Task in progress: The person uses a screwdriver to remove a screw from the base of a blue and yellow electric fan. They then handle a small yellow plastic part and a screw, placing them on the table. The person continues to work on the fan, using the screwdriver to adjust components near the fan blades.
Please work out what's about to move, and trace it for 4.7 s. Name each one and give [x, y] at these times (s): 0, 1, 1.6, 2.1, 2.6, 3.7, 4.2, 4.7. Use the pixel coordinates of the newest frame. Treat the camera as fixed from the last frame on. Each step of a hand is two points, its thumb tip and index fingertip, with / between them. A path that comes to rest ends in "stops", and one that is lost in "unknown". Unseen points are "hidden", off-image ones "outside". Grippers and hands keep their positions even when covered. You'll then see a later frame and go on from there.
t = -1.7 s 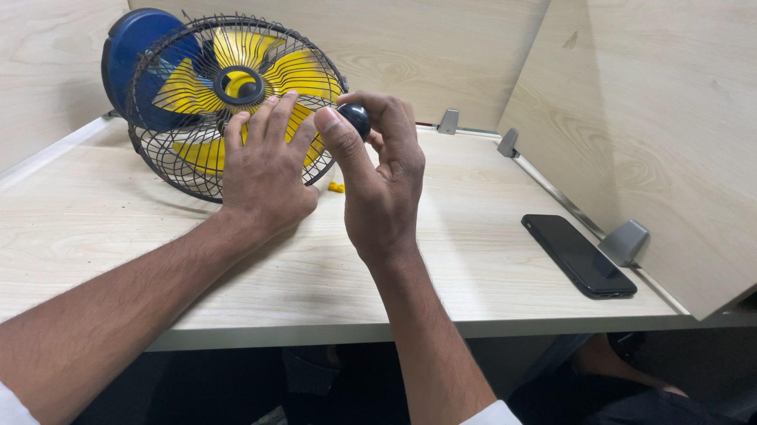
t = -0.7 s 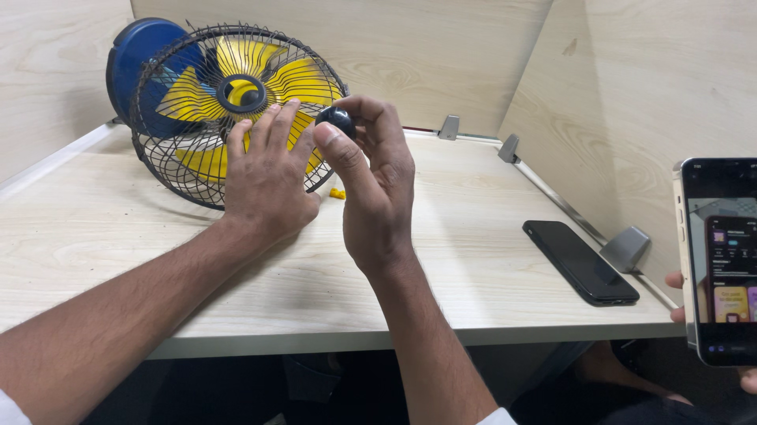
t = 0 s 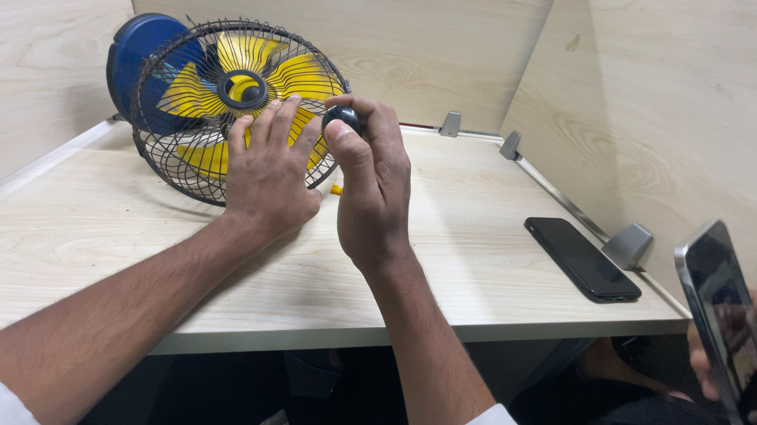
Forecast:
black-handled screwdriver: [341, 123] [342, 137] [349, 118] [362, 127] [359, 147] [336, 130] [336, 126] [354, 134]
left hand: [309, 184]/[318, 120] [331, 175]/[312, 120] [314, 188]/[320, 118] [304, 187]/[319, 120] [334, 183]/[322, 122] [314, 184]/[318, 123] [311, 187]/[316, 123] [322, 184]/[319, 123]
right hand: [342, 131]/[332, 112] [316, 127]/[335, 117] [340, 117]/[335, 108] [389, 111]/[359, 107] [339, 132]/[358, 124] [340, 143]/[333, 118] [356, 118]/[322, 109] [332, 130]/[345, 116]

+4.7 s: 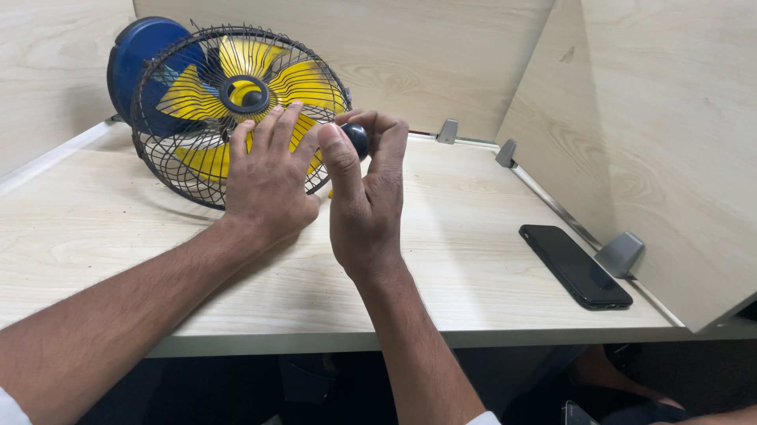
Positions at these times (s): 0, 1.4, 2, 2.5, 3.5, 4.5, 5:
black-handled screwdriver: [354, 141] [342, 117] [352, 131] [381, 130] [363, 140] [355, 145] [365, 158]
left hand: [320, 188]/[319, 128] [304, 189]/[316, 126] [328, 188]/[316, 119] [313, 195]/[320, 129] [304, 192]/[320, 130] stops
right hand: [333, 136]/[345, 123] [345, 125]/[342, 110] [330, 116]/[349, 109] [406, 102]/[382, 102] [377, 138]/[364, 118] [339, 150]/[344, 131] [369, 172]/[366, 142]

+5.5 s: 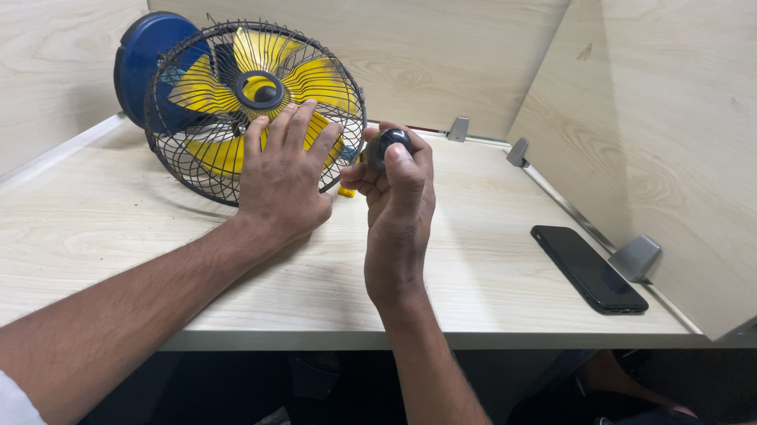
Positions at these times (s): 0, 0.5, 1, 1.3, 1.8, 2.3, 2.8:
right hand: [400, 152]/[374, 131] [390, 151]/[379, 135] [403, 153]/[384, 125] [373, 145]/[386, 129] [381, 156]/[378, 121] [375, 154]/[381, 135] [405, 152]/[393, 123]

